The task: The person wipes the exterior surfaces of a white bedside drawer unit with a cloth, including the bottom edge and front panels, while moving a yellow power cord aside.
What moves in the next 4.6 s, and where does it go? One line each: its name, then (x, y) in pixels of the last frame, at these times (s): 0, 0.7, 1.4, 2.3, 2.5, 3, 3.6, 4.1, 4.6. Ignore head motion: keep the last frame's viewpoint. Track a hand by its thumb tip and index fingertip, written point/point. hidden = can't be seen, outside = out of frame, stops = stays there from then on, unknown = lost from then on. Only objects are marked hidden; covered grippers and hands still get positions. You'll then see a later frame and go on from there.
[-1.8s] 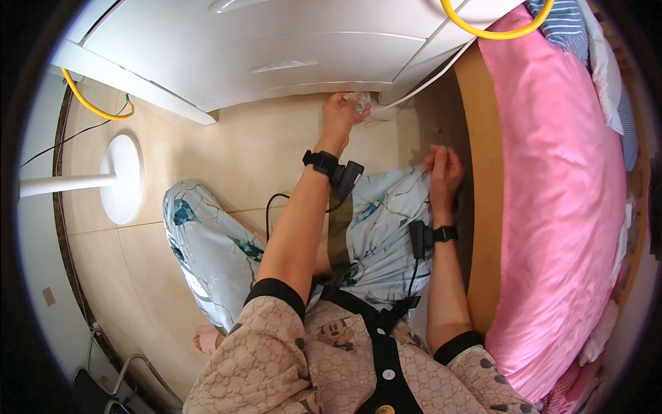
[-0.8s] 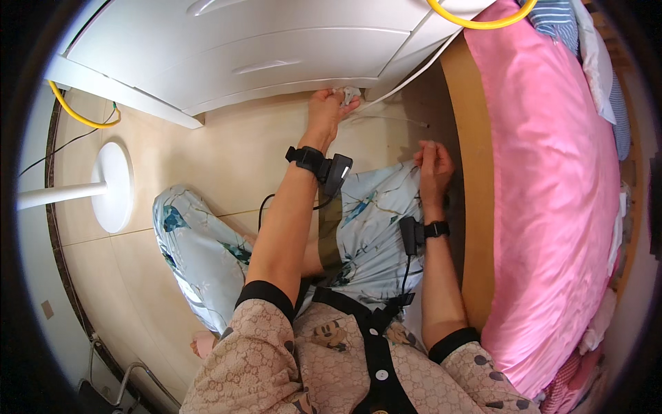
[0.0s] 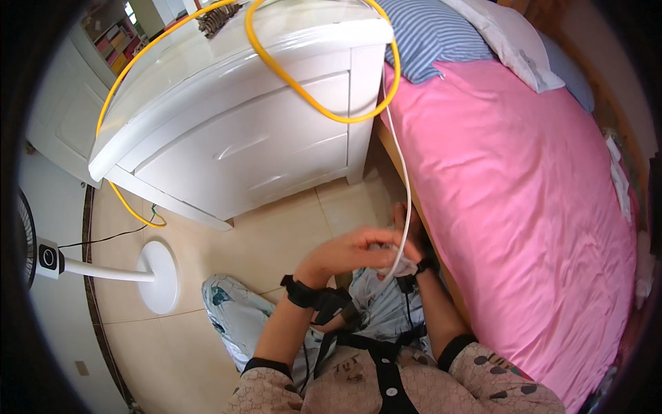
crumpled white cloth: (398, 266) (523, 75) (288, 232) (433, 212) (491, 29) (506, 115) (264, 233) (234, 212) (228, 225)
thin white charging cable: (408, 191) (478, 110) (479, 149) (434, 155) (545, 104) (522, 106) stops
left hand: (399, 259)/(411, 261) (536, 73)/(524, 82) (285, 232)/(287, 227) (449, 185)/(449, 191) (493, 9)/(511, 14) (503, 92)/(507, 102) (267, 238)/(269, 231) (232, 209)/(232, 210) (229, 221)/(228, 222)
right hand: (396, 205)/(394, 211) (393, 202)/(388, 208) (400, 202)/(396, 203) (394, 212)/(394, 209) (390, 206)/(387, 205) (393, 204)/(389, 203) (360, 206)/(355, 209) (396, 206)/(395, 206) (392, 207)/(391, 210)

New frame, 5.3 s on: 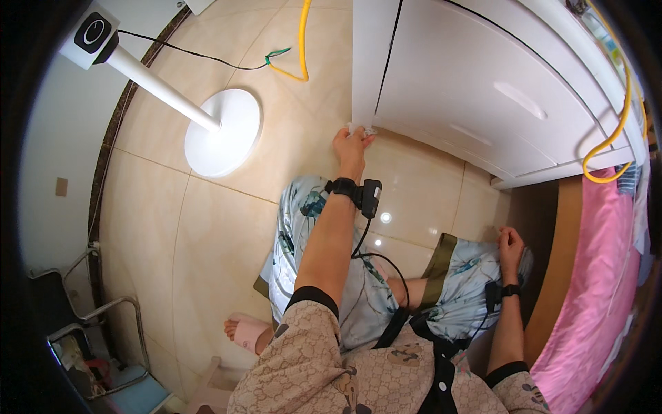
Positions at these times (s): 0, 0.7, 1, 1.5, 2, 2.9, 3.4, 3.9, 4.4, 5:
crumpled white cloth: (360, 129) (354, 131) (367, 125) (374, 123) (375, 125) (389, 126) (398, 130) (394, 133) (387, 132) (386, 132)
left hand: (362, 126)/(361, 127) (357, 126)/(355, 127) (382, 123)/(381, 123) (378, 127)/(375, 126) (382, 125)/(380, 123) (398, 126)/(394, 126) (407, 130)/(401, 130) (394, 125)/(392, 123) stops

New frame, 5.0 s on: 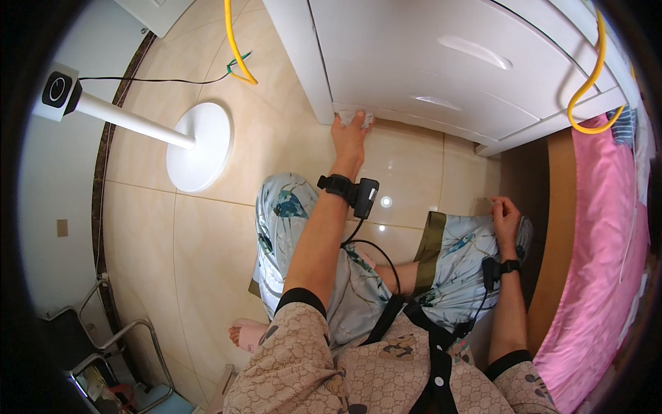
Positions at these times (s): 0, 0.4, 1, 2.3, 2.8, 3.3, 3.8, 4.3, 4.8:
crumpled white cloth: (353, 117) (354, 119) (335, 115) (326, 121) (293, 123) (339, 132) (356, 141) (344, 134) (354, 125)
left hand: (361, 110)/(356, 105) (361, 112)/(356, 107) (341, 116)/(344, 114) (349, 119)/(342, 124) (310, 139)/(311, 145) (346, 149)/(343, 137) (345, 148)/(339, 142) (360, 153)/(349, 134) (362, 137)/(343, 115)

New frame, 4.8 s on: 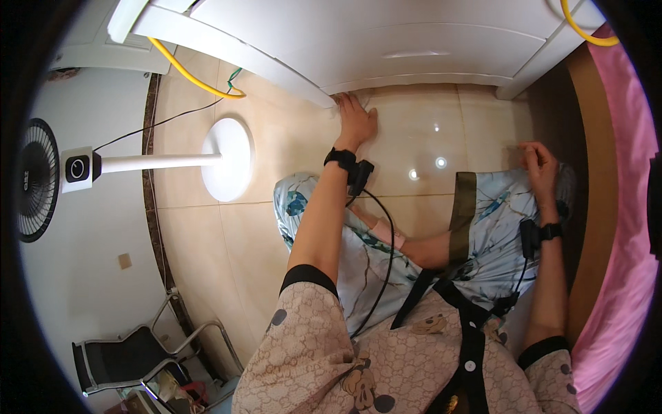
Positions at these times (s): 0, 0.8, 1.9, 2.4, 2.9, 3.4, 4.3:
crumpled white cloth: (358, 100) (301, 115) (483, 99) (483, 88) (422, 85) (473, 85) (422, 52)
left hand: (370, 110)/(344, 93) (321, 119)/(306, 105) (487, 108)/(487, 89) (472, 91)/(474, 87) (426, 91)/(424, 96) (469, 85)/(465, 89) (406, 46)/(412, 46)

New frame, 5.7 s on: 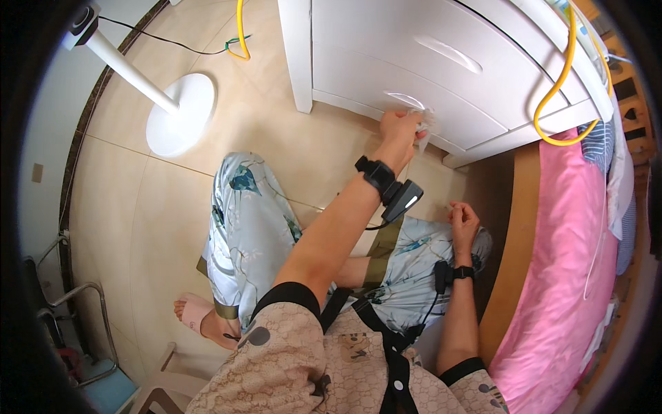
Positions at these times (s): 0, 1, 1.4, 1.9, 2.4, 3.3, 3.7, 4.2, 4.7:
crumpled white cloth: (422, 124) (366, 84) (456, 66) (423, 56) (428, 56) (465, 117) (442, 58) (380, 59) (434, 100)
left hand: (418, 110)/(409, 111) (356, 83)/(353, 80) (452, 74)/(452, 55) (426, 80)/(443, 54) (423, 68)/(442, 50) (453, 97)/(470, 93) (442, 66)/(451, 53) (372, 61)/(382, 53) (425, 96)/(433, 91)
right hand: (458, 204)/(451, 205) (451, 203)/(445, 202) (443, 202)/(436, 202) stops

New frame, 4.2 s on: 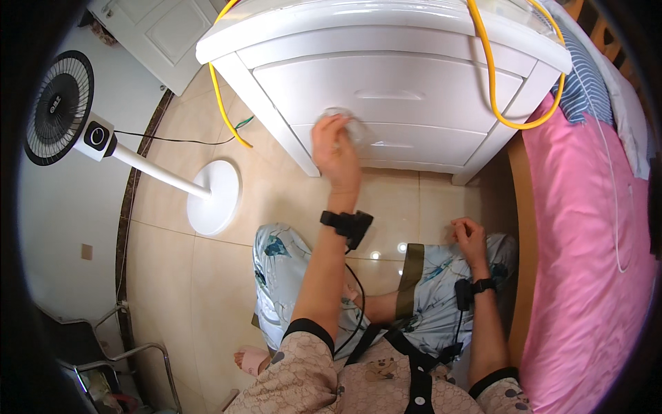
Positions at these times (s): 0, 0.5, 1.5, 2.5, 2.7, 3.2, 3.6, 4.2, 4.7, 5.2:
crumpled white cloth: (344, 124) (405, 139) (311, 148) (257, 70) (286, 126) (352, 79) (399, 100) (402, 100) (334, 80) (402, 82)
left hand: (339, 128)/(343, 119) (396, 139)/(400, 132) (303, 144)/(297, 148) (237, 70)/(233, 75) (269, 117)/(265, 120) (334, 81)/(330, 69) (407, 106)/(418, 97) (406, 110)/(417, 102) (316, 78)/(317, 65) (399, 83)/(414, 68)

